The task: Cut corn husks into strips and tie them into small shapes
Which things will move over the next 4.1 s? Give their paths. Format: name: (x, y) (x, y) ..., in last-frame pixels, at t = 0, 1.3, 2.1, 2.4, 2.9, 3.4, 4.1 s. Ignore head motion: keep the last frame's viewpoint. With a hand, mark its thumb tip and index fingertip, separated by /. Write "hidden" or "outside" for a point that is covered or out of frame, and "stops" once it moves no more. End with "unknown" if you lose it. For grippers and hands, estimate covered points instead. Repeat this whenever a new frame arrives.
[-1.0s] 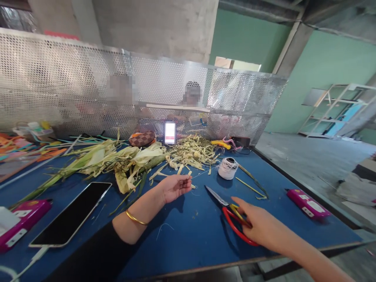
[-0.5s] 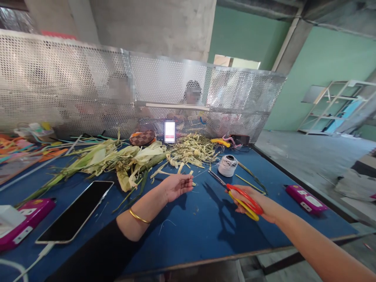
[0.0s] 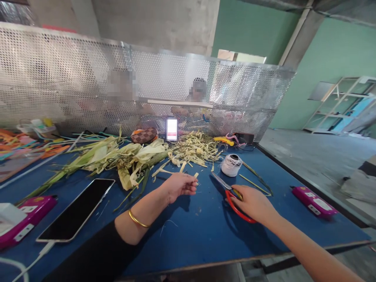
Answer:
knotted corn husk strips: (196, 178) (191, 181) (189, 172) (194, 165) (189, 170) (189, 172) (192, 170)
left hand: (196, 179)/(197, 182) (194, 186)/(198, 179) (189, 170)/(186, 176) (174, 154)/(172, 160) (191, 165)/(193, 167) (192, 169)/(191, 168) (195, 170)/(194, 168)
right hand: (230, 196)/(229, 193) (207, 169)/(208, 173) (193, 173)/(195, 176) (198, 167)/(199, 171) (195, 172)/(195, 176) (203, 163)/(201, 166) (194, 169)/(195, 172)

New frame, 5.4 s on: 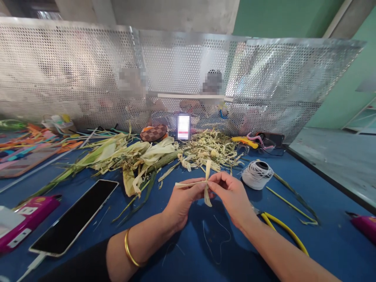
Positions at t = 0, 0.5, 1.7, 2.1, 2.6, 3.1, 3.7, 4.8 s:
knotted corn husk strips: (206, 183) (201, 180) (210, 180) (210, 182) (209, 182) (210, 184) (205, 187) (200, 192)
left hand: (210, 183)/(210, 180) (205, 179)/(205, 178) (213, 186)/(212, 181) (213, 186)/(209, 182) (212, 187)/(207, 179) (212, 186)/(209, 183) (210, 188)/(208, 188) (206, 194)/(207, 194)
right hand: (207, 181)/(209, 183) (209, 189)/(201, 193) (213, 178)/(214, 183) (212, 179)/(213, 183) (211, 179)/(216, 176) (213, 179)/(211, 176) (213, 184)/(206, 188) (210, 191)/(205, 193)

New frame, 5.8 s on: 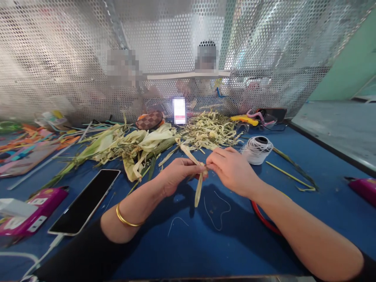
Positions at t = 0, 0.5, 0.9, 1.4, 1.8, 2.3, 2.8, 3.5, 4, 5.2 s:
knotted corn husk strips: (202, 170) (202, 165) (199, 166) (204, 168) (203, 168) (196, 164) (194, 165) (197, 169) (199, 170) (203, 182)
long piece of white thread: (217, 212) (217, 212) (217, 212) (217, 212) (217, 212) (217, 212) (213, 217) (213, 220) (217, 193) (220, 200)
left hand: (209, 169)/(208, 172) (207, 168)/(207, 176) (204, 165)/(203, 174) (212, 164)/(212, 172) (209, 172)/(208, 178) (201, 162)/(200, 166) (199, 162)/(198, 165) (202, 166)/(202, 172) (207, 168)/(204, 172) (210, 182)/(210, 186)
right hand: (209, 163)/(208, 169) (207, 160)/(212, 172) (207, 161)/(202, 164) (211, 159)/(212, 167) (208, 161)/(216, 175) (216, 168)/(215, 168) (218, 211)/(218, 215) (208, 208)/(209, 210) (207, 175)/(216, 179) (209, 186)/(208, 179)

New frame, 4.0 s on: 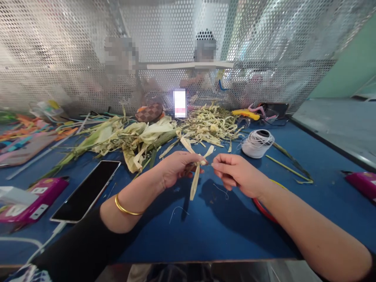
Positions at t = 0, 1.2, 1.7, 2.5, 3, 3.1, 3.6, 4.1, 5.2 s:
knotted corn husk strips: (200, 161) (203, 173) (205, 173) (198, 161) (200, 163) (201, 163) (206, 169) (208, 168) (208, 175)
long piece of white thread: (218, 183) (220, 190) (222, 191) (214, 162) (214, 160) (215, 157) (210, 169) (211, 168) (214, 171)
left hand: (208, 160)/(205, 164) (211, 173)/(211, 177) (212, 172)/(213, 176) (203, 159)/(205, 161) (204, 160)/(206, 162) (205, 160)/(206, 162) (214, 164)/(212, 170) (216, 164)/(214, 171) (216, 177)/(212, 173)
right hand: (208, 166)/(217, 170) (209, 177)/(209, 171) (209, 176)/(206, 165) (214, 162)/(217, 166) (220, 157)/(224, 162) (222, 154)/(226, 160) (214, 164)/(216, 170) (213, 164)/(216, 170) (222, 164)/(219, 171)

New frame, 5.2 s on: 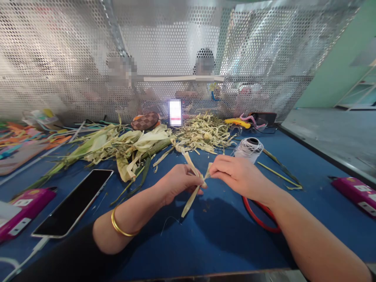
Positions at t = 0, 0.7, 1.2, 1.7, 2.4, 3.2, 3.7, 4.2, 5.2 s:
knotted corn husk strips: (201, 183) (207, 182) (194, 172) (201, 174) (205, 193) (201, 174) (202, 191) (194, 174) (201, 189)
left hand: (209, 184)/(205, 181) (214, 185)/(205, 179) (197, 176)/(199, 174) (206, 177)/(201, 172) (210, 198)/(207, 191) (203, 176)/(200, 172) (207, 197)/(205, 189) (197, 178)/(197, 175) (205, 192)/(203, 185)
right hand: (214, 171)/(212, 179) (210, 176)/(212, 175) (208, 172)/(203, 178) (203, 176)/(208, 179) (206, 174)/(210, 179) (202, 175)/(207, 179) (203, 175)/(208, 182) stops

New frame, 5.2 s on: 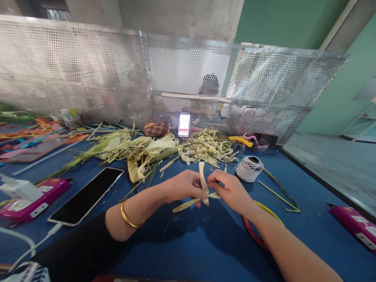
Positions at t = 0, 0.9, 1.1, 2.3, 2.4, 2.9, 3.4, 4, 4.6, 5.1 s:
knotted corn husk strips: (204, 196) (207, 190) (202, 177) (201, 190) (203, 198) (200, 177) (203, 192) (205, 185) (200, 179) (199, 185)
long piece of white thread: hidden hidden (207, 181) hidden hidden (206, 180) hidden hidden (211, 171) hidden
left hand: (208, 199)/(206, 193) (211, 194)/(208, 189) (207, 179)/(203, 176) (205, 194)/(204, 189) (207, 202)/(206, 197) (205, 178)/(202, 174) (208, 199)/(206, 194) (209, 188)/(209, 185) (203, 179)/(203, 178) (208, 178)/(202, 183)
right hand: (208, 183)/(210, 189) (207, 186)/(210, 191) (208, 184)/(212, 189) (209, 182)/(207, 189) (207, 186)/(208, 192) (207, 182)/(209, 185) (210, 185)/(210, 190) (211, 187)/(210, 189) (219, 171)/(217, 175) (203, 187)/(198, 191)

